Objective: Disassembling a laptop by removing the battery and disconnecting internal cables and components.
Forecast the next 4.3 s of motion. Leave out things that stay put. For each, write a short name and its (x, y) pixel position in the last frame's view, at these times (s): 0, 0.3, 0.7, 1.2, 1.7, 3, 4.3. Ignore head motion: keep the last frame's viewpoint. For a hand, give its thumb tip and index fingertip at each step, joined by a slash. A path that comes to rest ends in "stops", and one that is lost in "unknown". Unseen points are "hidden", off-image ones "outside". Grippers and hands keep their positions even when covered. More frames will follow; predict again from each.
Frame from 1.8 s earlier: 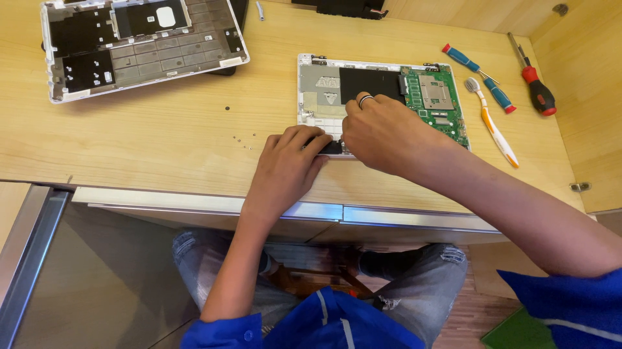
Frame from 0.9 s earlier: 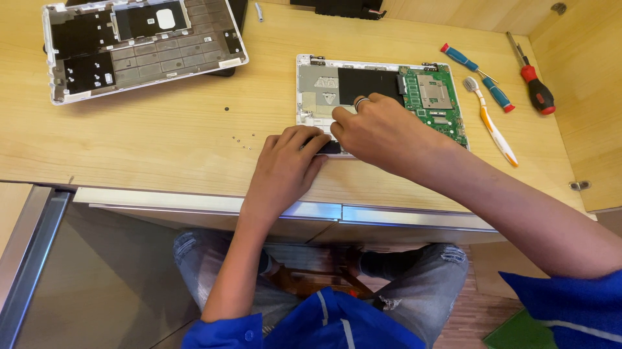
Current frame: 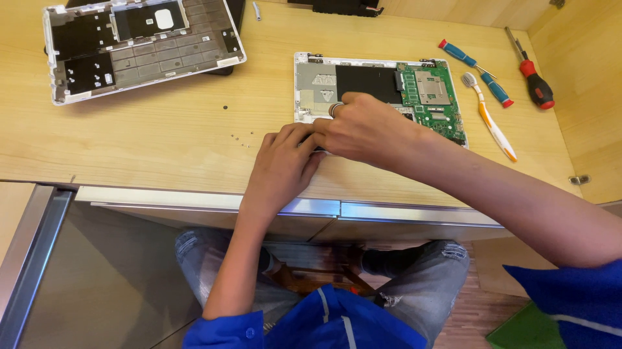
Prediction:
small red screwdriver: hidden hidden hidden (341, 137) hidden (342, 132) (355, 113)
left hand: (318, 158)/(322, 142) (320, 158)/(324, 140) (320, 157)/(325, 138) (320, 157)/(325, 139) (320, 158)/(325, 138) (322, 153)/(325, 132) (220, 110)/(218, 106)
right hand: (341, 130)/(339, 139) (353, 127)/(361, 137) (358, 127)/(365, 133) (360, 125)/(365, 130) (355, 123)/(356, 135) (352, 125)/(361, 124) (364, 116)/(362, 112)

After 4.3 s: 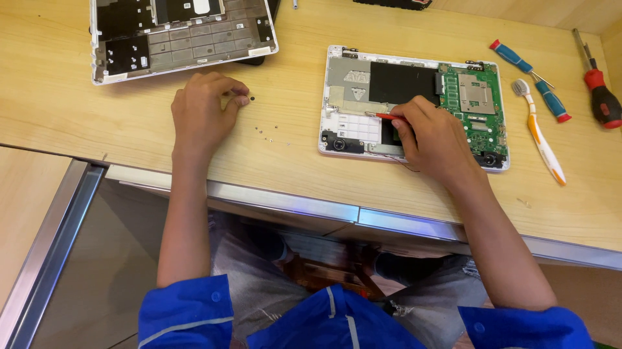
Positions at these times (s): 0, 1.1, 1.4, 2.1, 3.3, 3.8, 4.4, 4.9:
small red screwdriver: (385, 116) (400, 121) (405, 117) (411, 105) (491, 154) hidden hidden hidden
left hand: (246, 101)/(244, 97) (364, 112)/(370, 109) (376, 113)/(371, 103) (395, 102)/(399, 99) (393, 130)/(394, 120) (391, 132)/(397, 120) stops
right hand: (395, 120)/(393, 115) (397, 127)/(402, 112) (401, 122)/(403, 114) (420, 107)/(412, 107) (495, 151)/(506, 156) (504, 151)/(502, 159) (505, 147)/(497, 158) (507, 148)/(501, 157)

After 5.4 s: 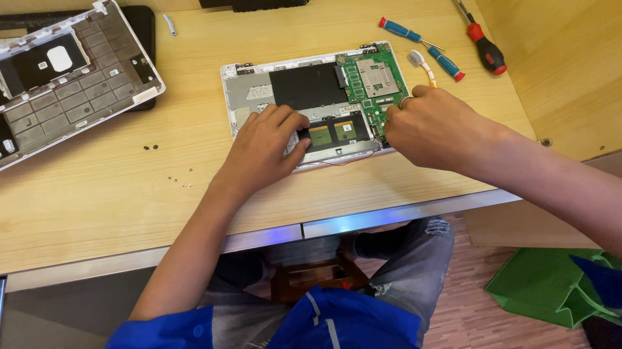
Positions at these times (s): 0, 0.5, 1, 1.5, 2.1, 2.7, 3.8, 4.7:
small red screwdriver: hidden hidden hidden hidden hidden (381, 130) (325, 113) (332, 116)
left hand: (304, 142)/(305, 129) (304, 142)/(305, 129) (304, 141)/(305, 128) (304, 142)/(306, 129) (304, 142)/(305, 129) (304, 139)/(306, 125) (288, 121)/(288, 108) (166, 139)/(154, 133)
right hand: (409, 128)/(414, 137) (413, 125)/(413, 133) (417, 127)/(414, 134) (408, 125)/(398, 132) (409, 130)/(407, 133) (384, 121)/(399, 116) (324, 113)/(325, 113) (333, 114)/(332, 115)

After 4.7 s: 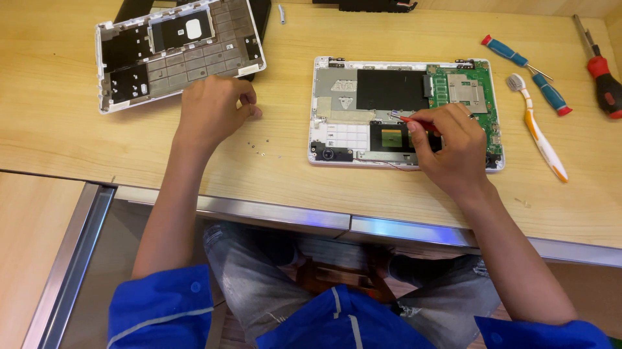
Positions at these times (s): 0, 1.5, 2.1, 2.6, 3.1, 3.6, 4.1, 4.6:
small red screwdriver: (412, 121) (524, 152) (523, 153) hidden hidden hidden hidden (500, 126)
left hand: (256, 111)/(248, 104) (454, 170)/(465, 157) (454, 170)/(463, 156) (450, 170)/(462, 157) (452, 170)/(461, 157) (449, 171)/(460, 157) (449, 171)/(459, 158) (460, 135)/(461, 123)
right hand: (414, 119)/(412, 120) (524, 152)/(534, 150) (532, 148)/(541, 156) (534, 154)/(538, 155) (530, 150)/(529, 153) (539, 152)/(537, 149) (538, 152)/(527, 149) (495, 126)/(511, 120)

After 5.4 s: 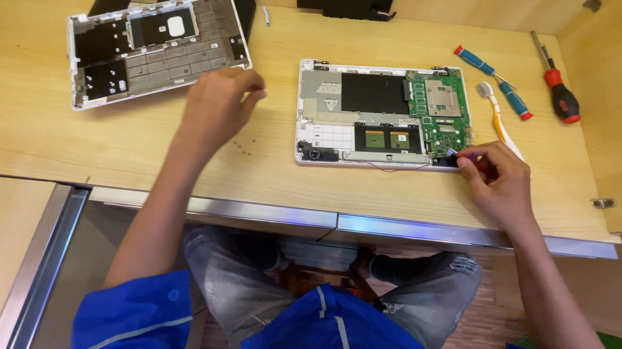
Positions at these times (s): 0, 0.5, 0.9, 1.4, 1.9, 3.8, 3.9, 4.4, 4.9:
small red screwdriver: (483, 165) (497, 167) (484, 157) (492, 165) (494, 171) hidden hidden (402, 65) (406, 63)
black wired laptop speaker: (318, 153) (318, 153) (330, 153) (327, 153) (353, 119) (339, 112) (339, 100) (345, 90) (335, 93)
black wired laptop speaker: (447, 161) (447, 161) (450, 162) (453, 164) (457, 153) (369, 92) (369, 81) (365, 71) (351, 65)
left hand: (263, 91)/(259, 90) (222, 96)/(229, 103) (338, 158)/(327, 142) (322, 160)/(325, 147) (359, 124)/(355, 112) (362, 100)/(355, 94) (361, 90)/(354, 80) (359, 80)/(359, 65) (345, 67)/(345, 58)
right hand: (461, 160)/(460, 157) (475, 157)/(474, 157) (456, 170)/(465, 148) (457, 170)/(470, 155) (462, 159)/(476, 152) outside (614, 224)/(608, 189) (411, 77)/(405, 63) (402, 75)/(408, 64)

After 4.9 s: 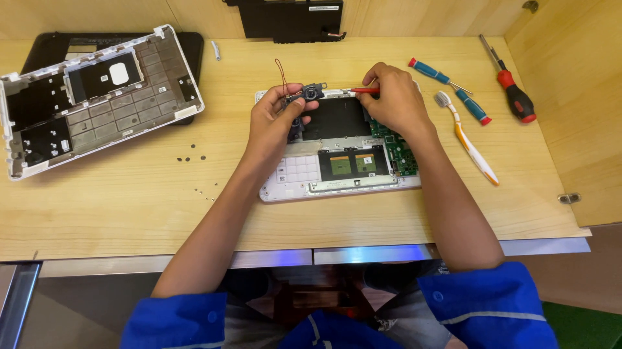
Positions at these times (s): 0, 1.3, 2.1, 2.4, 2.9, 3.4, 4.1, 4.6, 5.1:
white and orange toothbrush: (465, 139) (459, 135) (356, 103) (375, 108) (359, 113) (364, 117) (355, 110) (358, 107) (361, 104)
black wired laptop speaker: (310, 93) (314, 95) (316, 94) (312, 94) (308, 90) (308, 97) (321, 100) (326, 103) (326, 105)
left hand: (303, 99)/(301, 89) (305, 102)/(304, 92) (304, 100)/(304, 92) (303, 100)/(302, 96) (300, 98)/(297, 96) (300, 104)/(298, 101) (313, 112)/(304, 109) (319, 117)/(313, 115) (319, 118)/(315, 114)
right hand: (363, 96)/(367, 85) (453, 118)/(456, 110) (346, 99)/(347, 96) (349, 95)/(338, 84) (346, 106)/(325, 85) (345, 109)/(323, 96) (338, 105)/(340, 96) (332, 104)/(342, 96) (338, 102)/(343, 94)

